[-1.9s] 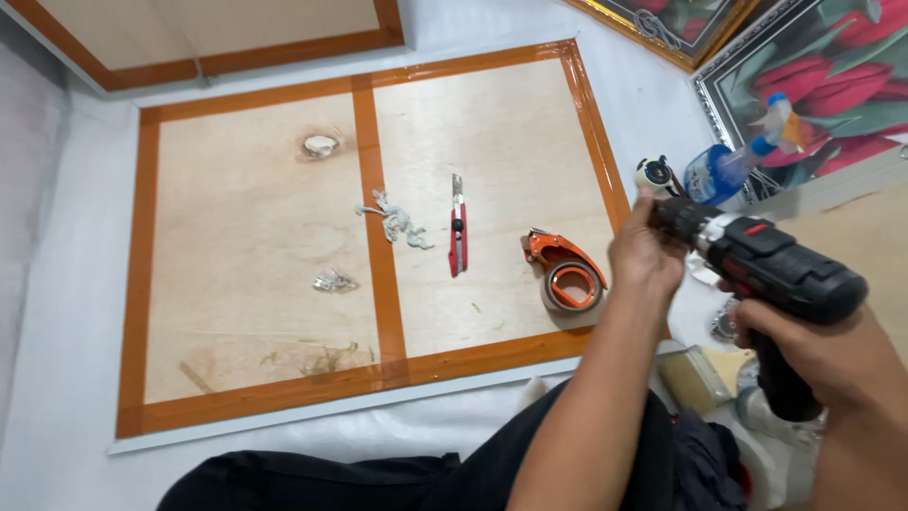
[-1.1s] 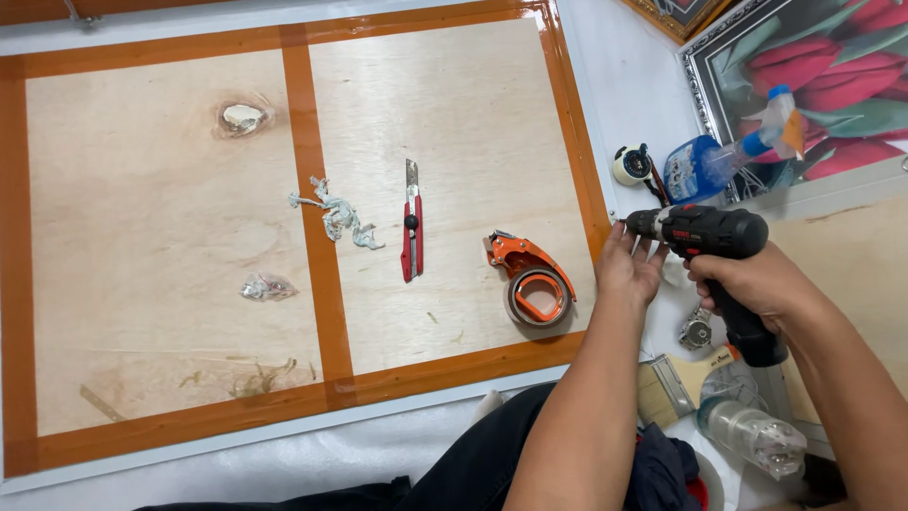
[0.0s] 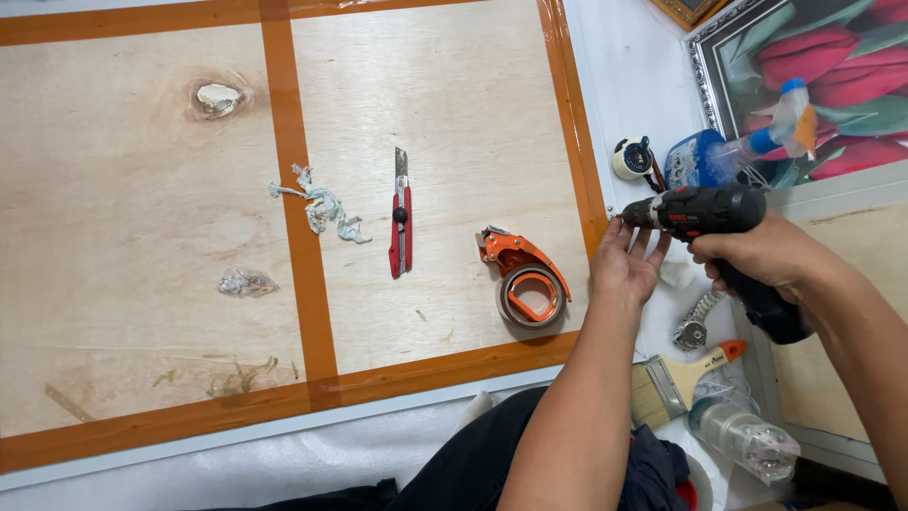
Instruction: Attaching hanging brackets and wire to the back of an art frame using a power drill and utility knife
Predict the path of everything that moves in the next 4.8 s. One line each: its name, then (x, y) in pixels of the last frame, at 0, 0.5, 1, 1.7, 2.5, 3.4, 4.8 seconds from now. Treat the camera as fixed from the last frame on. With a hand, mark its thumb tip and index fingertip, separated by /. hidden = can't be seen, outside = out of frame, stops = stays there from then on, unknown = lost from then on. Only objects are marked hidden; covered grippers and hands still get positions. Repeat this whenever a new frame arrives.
black cordless drill: (702, 212) (682, 200) (674, 197) (670, 205) (417, 292) outside outside
small clear plastic hardware bag: (245, 282) (245, 282) (245, 282) (245, 282) (245, 282) (263, 282) (277, 288)
left hand: (620, 229)/(616, 213) (622, 228)/(631, 213) (654, 237)/(656, 214) (655, 244)/(662, 229) (253, 341)/(237, 310) (251, 306)/(251, 289) (250, 297)/(259, 293)
right hand: (700, 253)/(700, 257) (689, 242)/(694, 249) (686, 242)/(672, 249) (680, 241)/(670, 252) (528, 259)/(543, 241) (276, 300)/(258, 271) (289, 292)/(291, 284)

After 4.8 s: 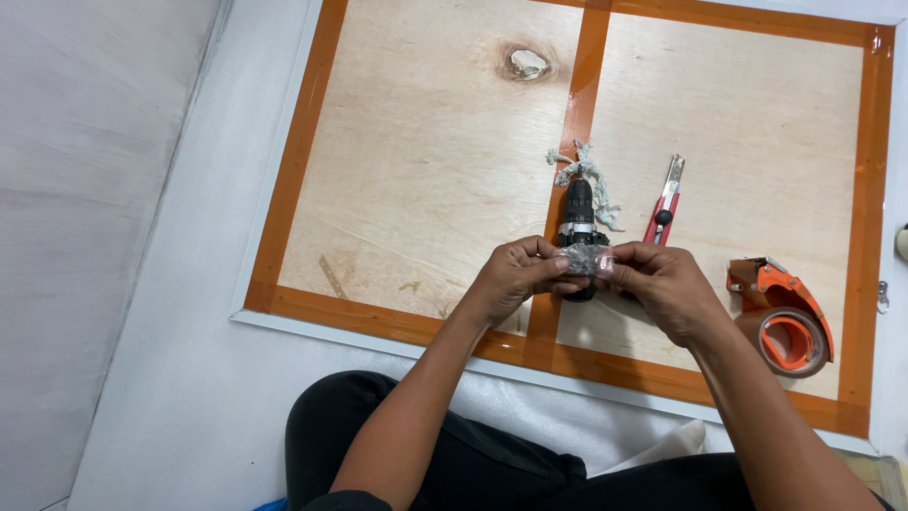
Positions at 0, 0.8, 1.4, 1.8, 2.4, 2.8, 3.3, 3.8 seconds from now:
small clear plastic hardware bag: (585, 261) (584, 263) (583, 263) (542, 222) (514, 209) (514, 209) (514, 209) (566, 227)
metal D-ring hanging bracket: hidden hidden hidden (626, 240) (594, 257) (605, 248) (609, 254) hidden
left hand: (563, 261)/(563, 260) (567, 270)/(572, 252) (563, 265)/(574, 260) (520, 227)/(531, 224) (589, 268)/(590, 263) (556, 252)/(546, 242) (509, 227)/(499, 197) (547, 244)/(554, 250)
right hand: (602, 268)/(600, 262) (604, 272)/(597, 258) (599, 261)/(595, 264) (629, 244)/(623, 246) (606, 260)/(597, 265) (619, 252)/(608, 248) (607, 258)/(599, 252) (597, 251)/(589, 222)

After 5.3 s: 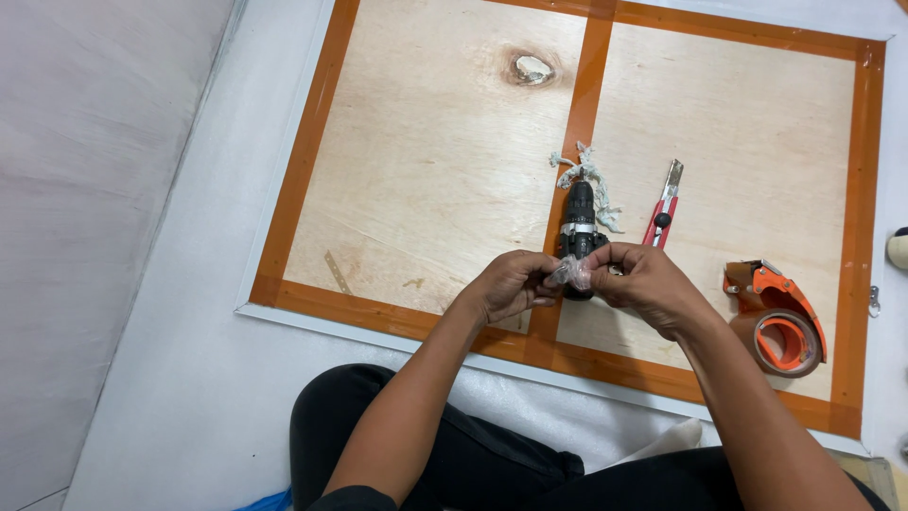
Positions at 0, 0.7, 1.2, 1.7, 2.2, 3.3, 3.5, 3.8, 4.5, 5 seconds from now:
small clear plastic hardware bag: (569, 274) (525, 201) (522, 208) stops
metal D-ring hanging bracket: hidden hidden (613, 285) (610, 287) (607, 251) (589, 257) (529, 224) (346, 191) (290, 175) (289, 178)
left hand: (555, 265)/(558, 273) (546, 233)/(545, 234) (590, 262)/(591, 270) (575, 260)/(577, 265) (598, 275)/(594, 267) (574, 265)/(565, 274) (496, 238)/(494, 245) (306, 212)/(314, 214) (253, 221)/(256, 222) (245, 219)/(250, 221)
right hand: (580, 280)/(583, 274) (605, 256)/(597, 248) (608, 250)/(595, 255) (615, 262)/(590, 254) (620, 258)/(597, 222) (608, 260)/(598, 251) (534, 227)/(529, 219) (337, 192)/(336, 179) (276, 166)/(271, 160) (272, 163)/(273, 156)

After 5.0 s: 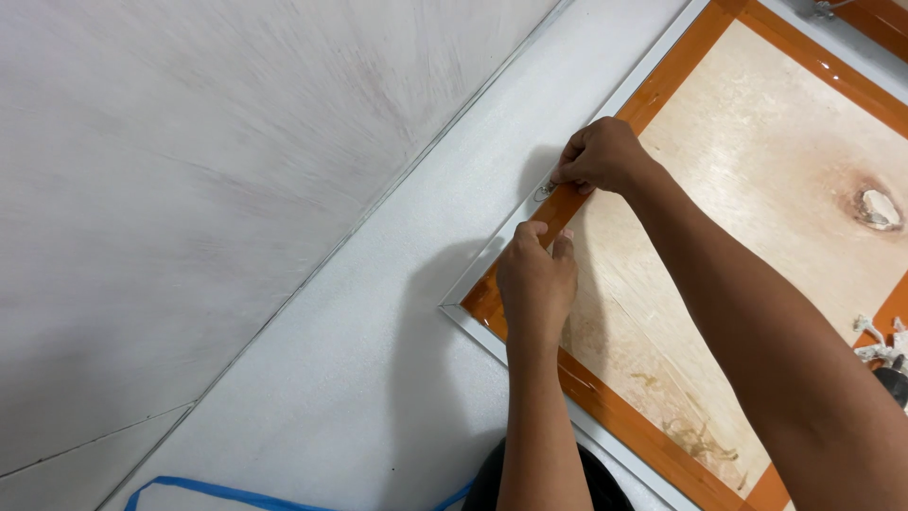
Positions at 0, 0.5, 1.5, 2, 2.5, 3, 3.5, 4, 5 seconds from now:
black cordless drill: (892, 386) (892, 386) (892, 386) (892, 386) (892, 386) (892, 386) (892, 386) (825, 466) (878, 508)
metal D-ring hanging bracket: (545, 189) (544, 189) (544, 190) (523, 202) stops
small metal screw: hidden hidden hidden hidden (722, 312) hidden hidden hidden (848, 393)
left hand: (560, 239)/(543, 235) (564, 238)/(551, 237) (571, 238)/(561, 238) (585, 230)/(574, 233) (698, 264)/(726, 279) (854, 454)/(853, 460) (876, 478)/(875, 479) (800, 357)/(794, 359) (830, 374)/(829, 380)
right hand: (562, 175)/(565, 168) (559, 176)/(565, 168) (561, 176)/(565, 171) (568, 165)/(569, 165) (725, 327)/(733, 317) outside outside outside/(900, 486) outside

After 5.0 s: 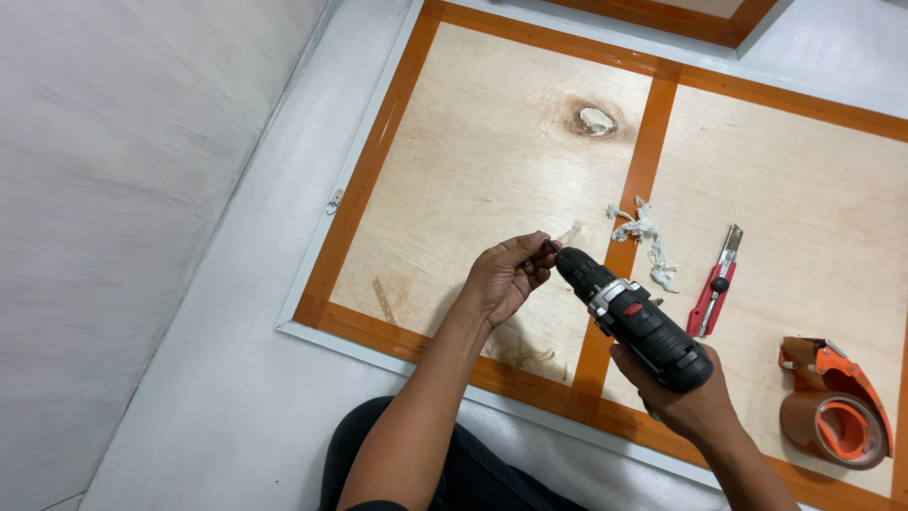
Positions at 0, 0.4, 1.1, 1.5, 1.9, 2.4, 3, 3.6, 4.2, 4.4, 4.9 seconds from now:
black cordless drill: (638, 324) (640, 294) (390, 161) (366, 156) (354, 152) (353, 152) (341, 151) (339, 161) (435, 151) (617, 268) (655, 335)
small metal screw: (552, 244) (539, 238) (335, 196) (319, 200) (315, 202) (321, 206) (317, 209) hidden hidden hidden hidden
left hand: (537, 236)/(549, 241) (524, 230)/(535, 229) (340, 206)/(342, 195) (337, 210)/(328, 195) (333, 209)/(324, 196) (340, 212)/(332, 198) (358, 210)/(365, 191) (373, 214)/(378, 197) (374, 202)/(392, 201) (431, 192)/(453, 199) (530, 241)/(534, 242)
right hand: (619, 359)/(627, 357) (615, 341)/(618, 327) (372, 213)/(374, 181) (351, 200)/(356, 177) (340, 194)/(347, 173) (340, 192)/(342, 172) (330, 193)/(334, 177) (333, 197)/(337, 183) (394, 219)/(395, 168) (576, 321)/(579, 295) (621, 369)/(627, 349)

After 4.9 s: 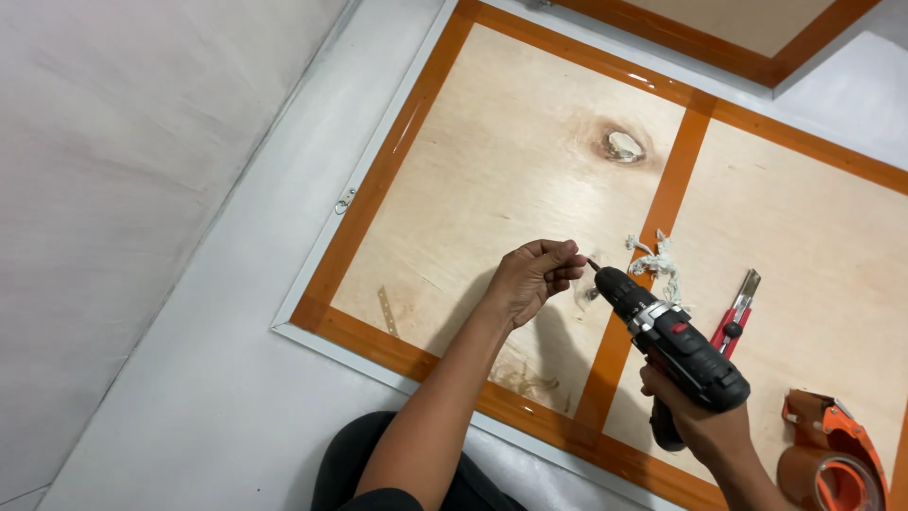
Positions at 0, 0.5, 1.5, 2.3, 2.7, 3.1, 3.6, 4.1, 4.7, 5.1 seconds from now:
black cordless drill: (678, 348) (671, 352) (557, 225) (359, 160) (349, 161) (328, 151) (297, 140) (295, 139) (304, 141) (303, 147)
left hand: (570, 249)/(572, 250) (573, 249)/(582, 254) (448, 185)/(464, 197) (361, 198)/(356, 189) (364, 202)/(354, 192) (361, 202)/(350, 192) (343, 206)/(337, 199) stops
right hand: (647, 378)/(653, 360) (642, 382)/(648, 367) (541, 275)/(545, 247) (361, 195)/(391, 189) (356, 195)/(383, 187) (338, 190)/(360, 177) (326, 171)/(337, 163) (316, 171)/(332, 160) (329, 176)/(341, 166) (331, 174)/(342, 167)

